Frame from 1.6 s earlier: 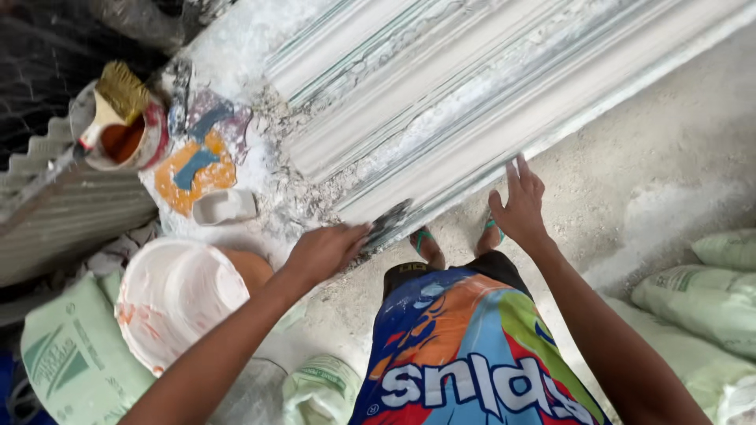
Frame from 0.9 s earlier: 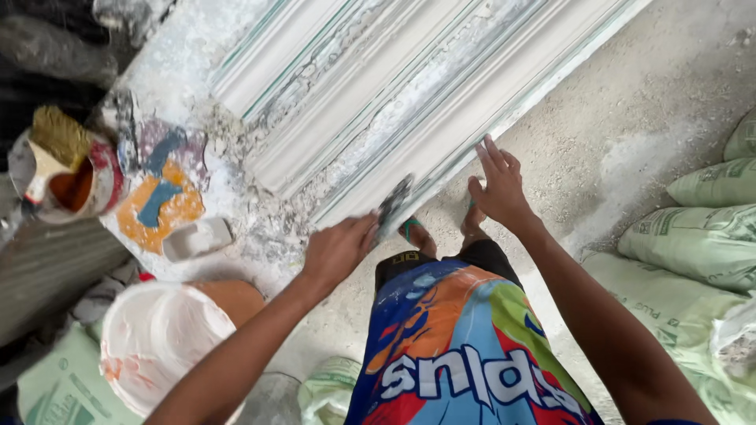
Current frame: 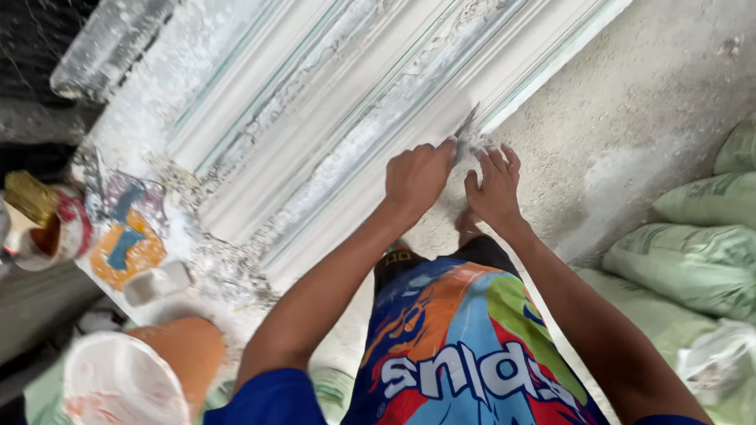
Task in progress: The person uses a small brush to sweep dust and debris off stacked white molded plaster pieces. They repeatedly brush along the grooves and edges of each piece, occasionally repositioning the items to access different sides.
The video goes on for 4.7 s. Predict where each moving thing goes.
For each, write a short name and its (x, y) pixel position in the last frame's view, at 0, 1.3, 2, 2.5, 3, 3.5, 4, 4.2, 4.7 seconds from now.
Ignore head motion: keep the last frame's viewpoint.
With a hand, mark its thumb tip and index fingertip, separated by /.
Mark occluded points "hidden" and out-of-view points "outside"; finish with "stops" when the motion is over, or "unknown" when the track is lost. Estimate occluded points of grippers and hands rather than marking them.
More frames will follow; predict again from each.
metal scraper with purple handle: (461, 132) (470, 138) (581, 11) outside outside outside outside outside outside
left hand: (449, 155)/(448, 153) (448, 182)/(469, 155) (568, 27)/(567, 17) outside (603, 32)/outside outside outside outside outside
right hand: (472, 173)/(477, 153) (532, 120)/(543, 81) (625, 28)/outside (652, 6)/outside outside outside outside outside outside

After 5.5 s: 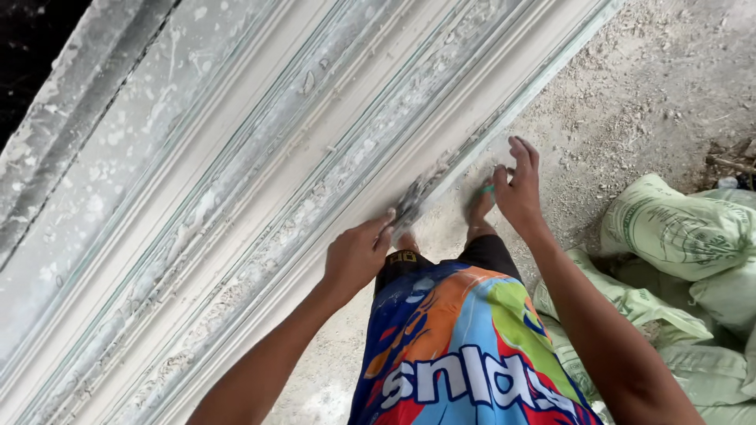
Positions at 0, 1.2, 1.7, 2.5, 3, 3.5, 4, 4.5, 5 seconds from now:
metal scraper with purple handle: (404, 210) (466, 145) (544, 67) (600, 22) outside outside outside outside outside
left hand: (392, 234)/(394, 219) (460, 169)/(457, 158) (524, 103)/(536, 77) (571, 66)/(595, 34) (599, 34)/(613, 15) (635, 7)/outside outside outside outside
right hand: (501, 170)/(512, 138) (580, 73)/(596, 30) (604, 51)/(624, 9) outside outside outside outside outside outside

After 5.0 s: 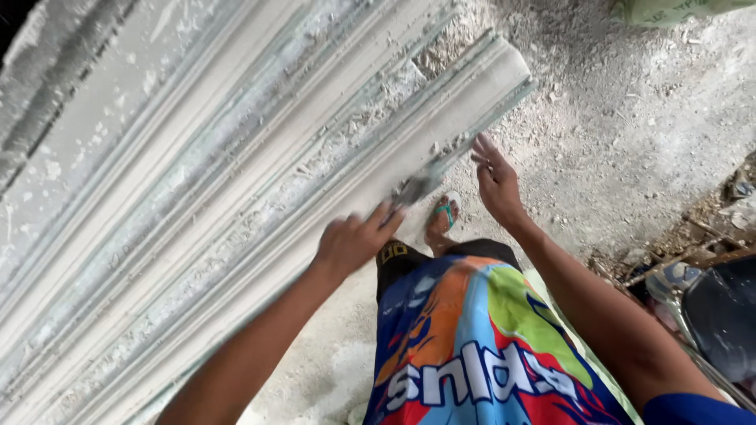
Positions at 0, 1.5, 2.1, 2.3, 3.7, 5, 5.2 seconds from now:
metal scraper with purple handle: (409, 194) (403, 176) (310, 207) (302, 204) (306, 207) (315, 173) (315, 179)
left hand: (380, 220)/(404, 209) (395, 197)/(394, 169) (306, 223)/(306, 201) (281, 233)/(289, 216) (266, 236)/(293, 215) (298, 193)/(308, 179) (292, 207)/(304, 190)
right hand: (484, 166)/(480, 129) (507, 171)/(503, 177) (475, 123)/(501, 83) (437, 122)/(476, 75) (497, 57)/(519, 38) (500, 62)/(520, 34) (498, 70)/(516, 44)

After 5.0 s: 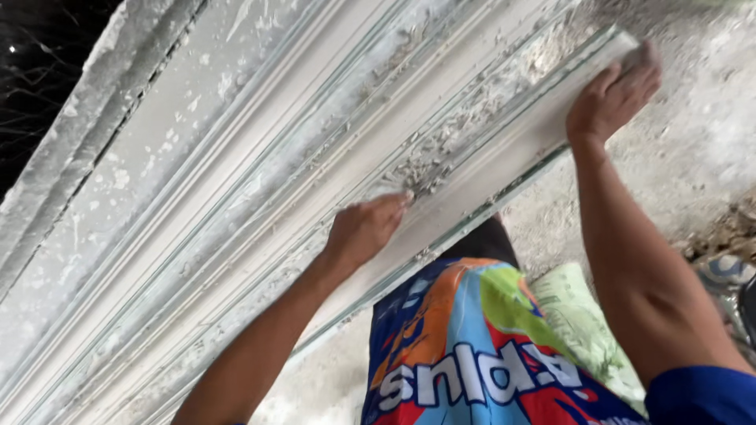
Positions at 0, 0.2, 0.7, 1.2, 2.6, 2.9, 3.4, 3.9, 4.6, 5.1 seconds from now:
metal scraper with purple handle: (418, 190) (422, 198) (420, 193) (462, 159) (594, 75) (624, 57) (602, 56) (610, 36) (427, 220) (398, 229)
left hand: (402, 212)/(409, 196) (398, 228)/(410, 210) (402, 218)/(407, 203) (448, 180)/(455, 165) (559, 110)/(576, 87) (592, 84)/(602, 80) (572, 93)/(580, 88) (600, 74)/(598, 26) (434, 247)/(409, 227) (386, 245)/(388, 241)
right hand: (618, 68)/(647, 39) (613, 77)/(639, 49) (613, 80)/(642, 50) (622, 71)/(649, 45) (627, 78)/(651, 55) (616, 78)/(648, 51) (603, 80)/(617, 60) (609, 82)/(635, 53) (456, 214)/(434, 203) (416, 231)/(411, 218)

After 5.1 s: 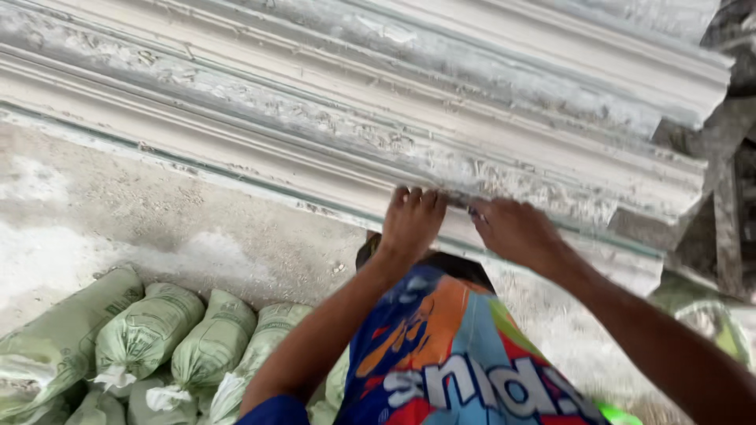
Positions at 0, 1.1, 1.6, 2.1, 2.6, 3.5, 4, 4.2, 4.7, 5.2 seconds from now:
metal scraper with purple handle: (458, 203) (409, 194) (354, 178) (171, 122) (125, 110) outside outside outside outside outside
left hand: (434, 202)/(440, 201) (388, 193)/(389, 181) (334, 181)/(335, 168) (168, 128)/(172, 122) (119, 110)/(120, 102) outside outside outside outside outside
right hand: (475, 220)/(471, 208) (416, 210)/(402, 193) (358, 188)/(356, 171) (157, 135)/(155, 119) (108, 119)/(117, 100) outside outside outside outside outside

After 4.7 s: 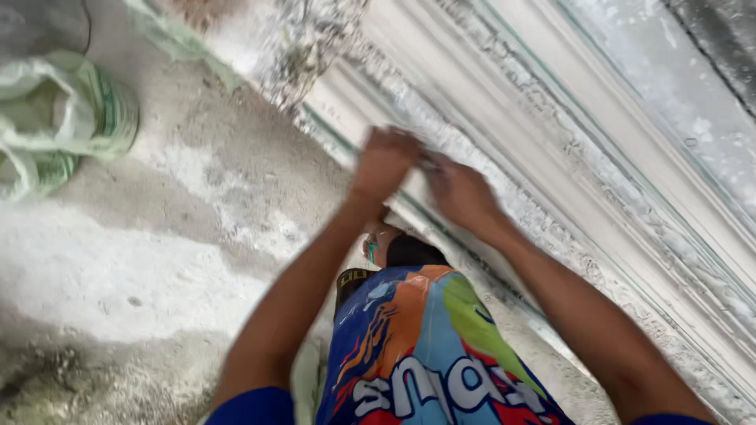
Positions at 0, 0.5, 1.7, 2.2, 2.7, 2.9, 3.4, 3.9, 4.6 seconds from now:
metal scraper with purple handle: (425, 162) (436, 175) (253, 38) (236, 108) (237, 79) (228, 106) (263, 128) (246, 65) (319, 47)
left hand: (407, 149)/(415, 149) (415, 161)/(420, 155) (238, 60)/(249, 55) (230, 103)/(228, 130) (222, 111)/(228, 78) (214, 134)/(225, 114) (244, 150)/(257, 131) (224, 88)/(238, 91) (314, 42)/(311, 44)
right hand: (432, 178)/(428, 154) (439, 182)/(434, 167) (289, 123)/(301, 99) (392, 156)/(413, 136) (404, 163)/(430, 146) (403, 167)/(429, 148) (404, 167)/(425, 148) (425, 187)/(452, 173) (496, 238)/(535, 276)

